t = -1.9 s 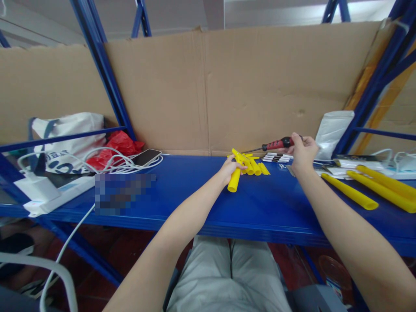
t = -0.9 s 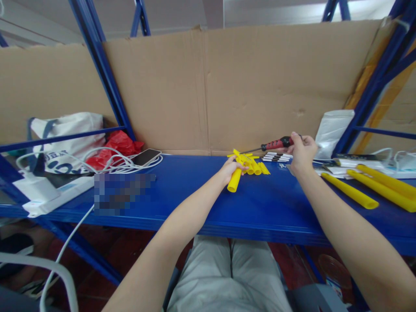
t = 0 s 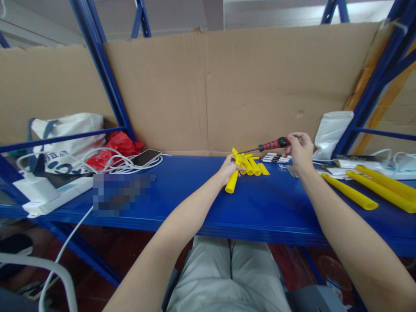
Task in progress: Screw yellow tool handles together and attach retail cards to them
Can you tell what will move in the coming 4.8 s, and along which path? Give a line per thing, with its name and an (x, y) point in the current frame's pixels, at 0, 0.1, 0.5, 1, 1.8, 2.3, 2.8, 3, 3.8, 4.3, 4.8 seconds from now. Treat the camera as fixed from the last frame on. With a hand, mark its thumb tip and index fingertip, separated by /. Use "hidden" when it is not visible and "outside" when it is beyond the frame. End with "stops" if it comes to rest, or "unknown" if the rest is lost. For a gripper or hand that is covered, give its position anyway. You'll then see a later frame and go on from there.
red and black screwdriver: (272, 145) (271, 145) (264, 143) (263, 147) (264, 147) (263, 144) stops
left hand: (243, 170)/(238, 154) (242, 169)/(237, 153) (236, 165)/(229, 149) stops
right hand: (287, 134)/(290, 136) (286, 133)/(289, 136) (281, 133)/(280, 140) (278, 135)/(278, 143) (282, 138)/(282, 143) (280, 137)/(280, 143) (286, 134)/(283, 142) (286, 134)/(284, 142) (284, 136)/(283, 143) (288, 134)/(284, 141) (286, 135)/(287, 144)

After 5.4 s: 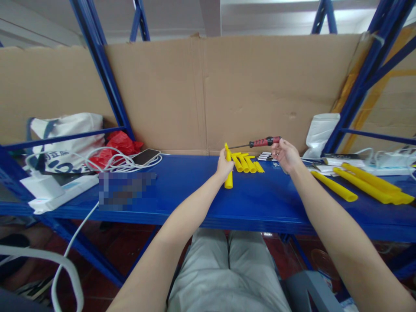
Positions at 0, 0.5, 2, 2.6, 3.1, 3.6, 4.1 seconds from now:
red and black screwdriver: (261, 142) (262, 145) (262, 144) (261, 146) (263, 147) (268, 151) (266, 155)
right hand: (278, 135)/(278, 142) (279, 135)/(278, 142) (278, 135)/(280, 144) (275, 138)/(279, 144) (277, 139)/(282, 145) (282, 139)/(288, 145) (278, 142)/(284, 146)

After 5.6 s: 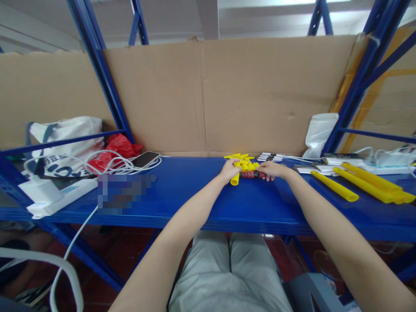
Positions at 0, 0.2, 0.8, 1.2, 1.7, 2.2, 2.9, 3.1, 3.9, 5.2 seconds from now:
black and white retail card: (270, 157) (270, 157) (270, 157) (267, 157) (272, 144) (251, 137) (242, 149) (242, 149) (240, 153) (240, 148)
left hand: (240, 169)/(240, 160) (244, 168)/(244, 159) (247, 164)/(247, 159) (237, 163)/(240, 159) (235, 163)/(239, 162) (239, 159)/(240, 150) (238, 152)/(238, 153) (240, 152)/(238, 157) (238, 150)/(237, 160) (231, 150)/(235, 149)
right hand: (256, 169)/(258, 174) (261, 170)/(262, 174) (276, 160)/(275, 152) (273, 163)/(274, 158) (277, 153)/(277, 149) (257, 147)/(254, 141) (251, 157)/(246, 150) (251, 157)/(246, 149) (250, 156)/(246, 150) (250, 150)/(250, 158)

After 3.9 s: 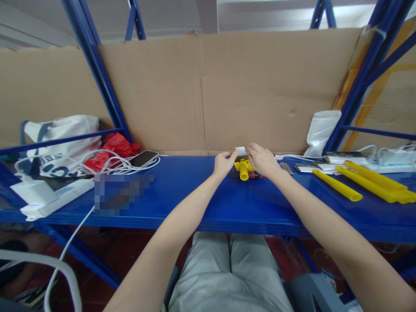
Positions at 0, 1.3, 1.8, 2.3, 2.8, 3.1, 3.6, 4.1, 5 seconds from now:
yellow T-shaped scraper handle: (243, 170) (243, 170) (243, 170) (245, 170) (244, 171) (243, 171) (232, 160) (212, 153) (215, 154)
black and white retail card: (240, 152) (240, 147) (243, 147) (253, 145) (254, 146) (253, 145) (258, 142) (254, 145) (240, 149)
left hand: (238, 148)/(237, 160) (231, 149)/(235, 148) (237, 153)/(241, 152) (246, 166)/(242, 161) (245, 166)/(240, 161) (249, 166)/(243, 162) (235, 157)/(234, 157) (215, 148)/(215, 149) (216, 147)/(217, 149)
right hand: (250, 155)/(246, 148) (250, 149)/(251, 157) (253, 149)/(253, 152) (264, 144)/(263, 146) (264, 143)/(264, 146) (264, 144)/(263, 146) (267, 141)/(267, 144) (263, 144)/(263, 147) (249, 148)/(251, 151)

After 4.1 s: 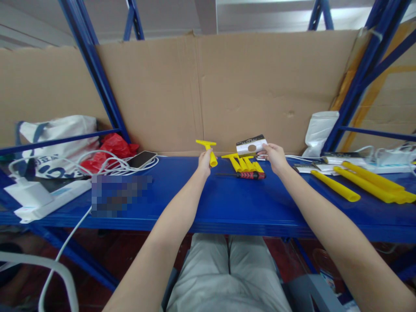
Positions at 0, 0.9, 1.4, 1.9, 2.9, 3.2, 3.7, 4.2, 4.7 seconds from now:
yellow T-shaped scraper handle: (210, 153) (213, 154) (217, 150) (236, 161) (241, 174) (246, 175) (253, 176) (254, 177) (264, 172)
black and white retail card: (252, 146) (238, 150) (232, 151) (231, 151) (233, 151) (235, 149) (236, 156) (232, 159) (241, 151)
left hand: (213, 148)/(213, 150) (214, 148)/(215, 150) (225, 149)/(226, 148) (227, 150)/(226, 147) (230, 154)/(232, 152) (218, 143)/(226, 148) (225, 157)/(220, 149) (224, 157)/(219, 150) (224, 153)/(219, 149)
right hand: (262, 145)/(261, 147) (248, 148)/(249, 152) (243, 153)/(242, 154) (242, 153)/(242, 155) (244, 153)/(243, 155) (246, 152)/(245, 153) (248, 155)/(249, 152) (239, 167)/(238, 157) (251, 167)/(241, 160)

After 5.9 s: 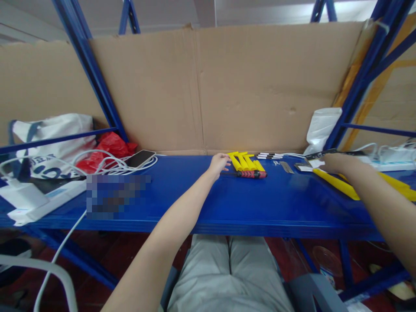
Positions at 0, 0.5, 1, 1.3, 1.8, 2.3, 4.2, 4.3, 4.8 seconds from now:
yellow T-shaped scraper handle: (235, 161) (235, 161) (233, 162) (231, 162) (235, 158) (240, 151) (228, 165) (228, 165) (231, 162)
left hand: (228, 159)/(230, 156) (230, 164)/(233, 165) (227, 166)/(232, 166) (232, 168)/(235, 164) (231, 160)/(231, 160) (231, 153)/(235, 153) (231, 165)/(230, 161) stops

